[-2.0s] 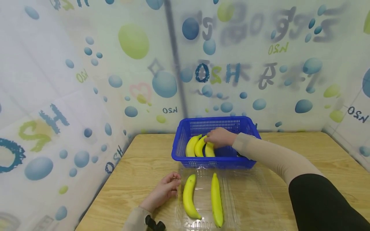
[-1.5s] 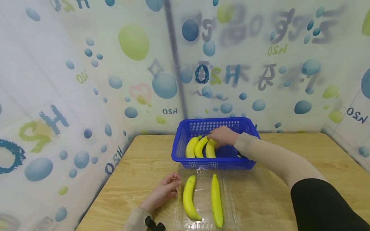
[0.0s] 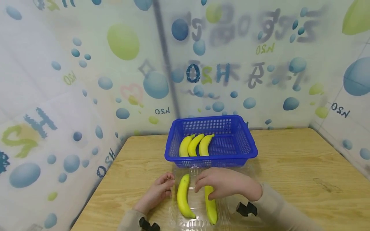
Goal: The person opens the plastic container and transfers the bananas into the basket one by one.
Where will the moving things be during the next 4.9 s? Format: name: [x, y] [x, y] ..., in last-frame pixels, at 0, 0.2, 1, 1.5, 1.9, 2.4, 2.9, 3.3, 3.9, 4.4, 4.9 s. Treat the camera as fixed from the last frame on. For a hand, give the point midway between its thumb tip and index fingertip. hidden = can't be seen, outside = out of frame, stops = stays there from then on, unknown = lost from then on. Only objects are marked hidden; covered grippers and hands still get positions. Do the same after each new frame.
yellow banana: [210, 201] [210, 201] [204, 199] [202, 197] [202, 198] [202, 198] [202, 198] [201, 199] [202, 199] [200, 199] [198, 198]

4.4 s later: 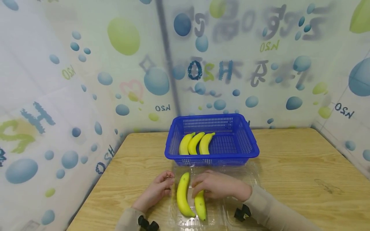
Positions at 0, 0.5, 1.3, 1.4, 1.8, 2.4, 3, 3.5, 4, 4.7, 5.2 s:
yellow banana: [199, 198] [198, 197] [199, 195] [199, 195] [199, 194] [199, 193] [200, 193] [202, 190] [205, 184] [206, 167] [207, 158]
right hand: [195, 196] [194, 193] [194, 191] [194, 191] [195, 190] [195, 188] [195, 187] [197, 185] [202, 179] [204, 165] [203, 156]

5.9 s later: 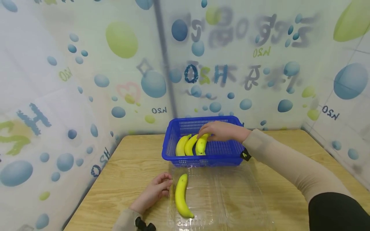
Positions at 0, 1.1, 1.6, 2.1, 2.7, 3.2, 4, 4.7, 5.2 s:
yellow banana: [201, 143] [204, 130] [213, 140] [220, 144] [213, 143] [210, 141] [212, 139] stops
right hand: [200, 140] [201, 130] [205, 132] [215, 139] [215, 146] [213, 144] [210, 135] [193, 148] [181, 173]

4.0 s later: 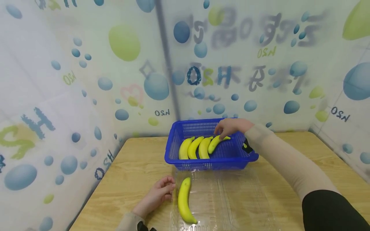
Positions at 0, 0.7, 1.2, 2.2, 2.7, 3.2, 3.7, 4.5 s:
yellow banana: [183, 201] [183, 201] [183, 201] [184, 204] [184, 205] [188, 207] stops
right hand: [214, 137] [196, 151] [184, 177] [182, 205] [181, 206] [183, 206] [185, 205] [185, 203]

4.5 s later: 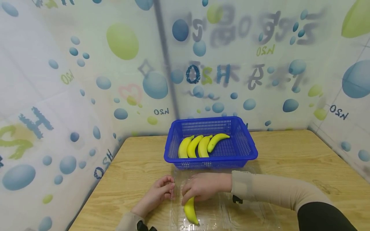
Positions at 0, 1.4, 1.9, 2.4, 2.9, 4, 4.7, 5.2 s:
yellow banana: [189, 205] [190, 201] [190, 201] [190, 198] [190, 196] [191, 184] [193, 171] [196, 163]
right hand: [185, 202] [186, 199] [186, 199] [186, 197] [186, 192] [188, 181] [190, 169] [193, 162]

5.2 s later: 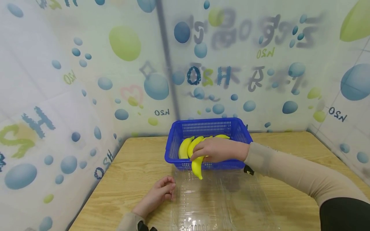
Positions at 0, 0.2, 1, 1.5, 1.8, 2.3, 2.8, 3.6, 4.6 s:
yellow banana: [197, 164] [198, 160] [206, 149] [212, 144] [213, 145] [215, 147] [217, 150] [219, 152] [221, 153]
right hand: [194, 163] [196, 159] [204, 147] [209, 144] [211, 144] [213, 147] [214, 150] stops

